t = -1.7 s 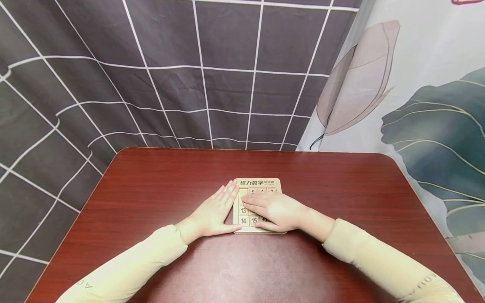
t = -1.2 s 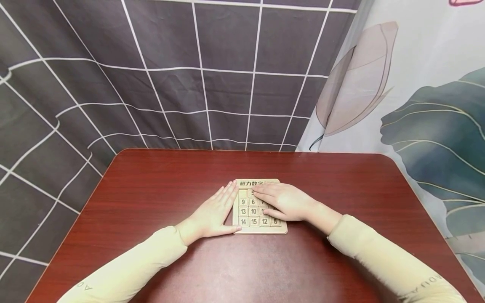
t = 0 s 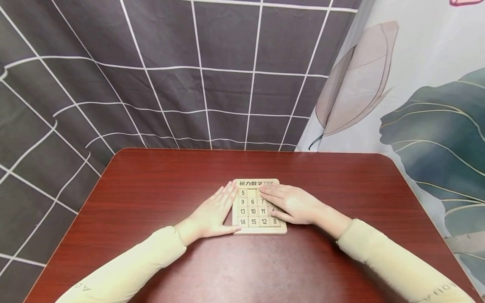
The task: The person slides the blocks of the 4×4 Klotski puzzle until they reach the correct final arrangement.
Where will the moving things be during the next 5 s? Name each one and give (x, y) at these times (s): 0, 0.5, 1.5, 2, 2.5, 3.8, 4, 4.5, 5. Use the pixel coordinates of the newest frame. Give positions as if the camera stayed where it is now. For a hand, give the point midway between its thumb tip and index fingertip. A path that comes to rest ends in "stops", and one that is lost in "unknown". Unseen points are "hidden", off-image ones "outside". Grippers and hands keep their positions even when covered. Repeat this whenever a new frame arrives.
right hand: (268, 204) (259, 204) (276, 203) (272, 205) (277, 208) (280, 216) (280, 211) (283, 224) (284, 226)

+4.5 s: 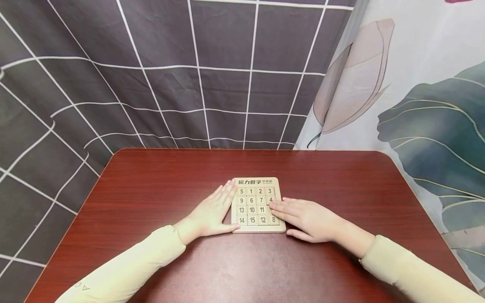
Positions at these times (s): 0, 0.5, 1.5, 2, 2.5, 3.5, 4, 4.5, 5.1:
wooden number tile 8: (274, 220) (272, 211) (272, 208) (272, 208) (272, 208) hidden hidden hidden hidden
wooden number tile 12: (263, 220) (263, 220) (264, 219) (273, 220) hidden hidden hidden hidden hidden
wooden number tile 14: (242, 221) (242, 221) (242, 221) (242, 221) (242, 221) (243, 219) (252, 219) stops
right hand: (281, 222) (282, 224) (276, 234) (282, 233) (263, 233) (255, 233) (262, 232) (261, 229) (253, 226)

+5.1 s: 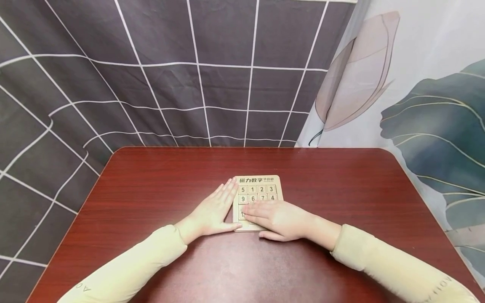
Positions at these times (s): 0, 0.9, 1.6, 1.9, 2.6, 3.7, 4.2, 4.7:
wooden number tile 9: (242, 199) (243, 201) (243, 209) stops
wooden number tile 5: (242, 189) (242, 189) (243, 191) (243, 199) stops
wooden number tile 2: (262, 189) hidden hidden hidden hidden (261, 189) (253, 190) (252, 190)
right hand: (254, 225) (252, 211) (252, 207) (250, 202) (260, 201) (269, 199) (263, 200) (278, 199)

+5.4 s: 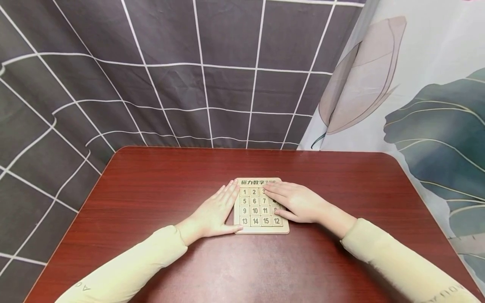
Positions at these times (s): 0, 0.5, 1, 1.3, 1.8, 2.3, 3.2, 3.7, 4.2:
right hand: (273, 202) (277, 206) (281, 207) (280, 202) (284, 217) (284, 219) (286, 229) (286, 228) unknown

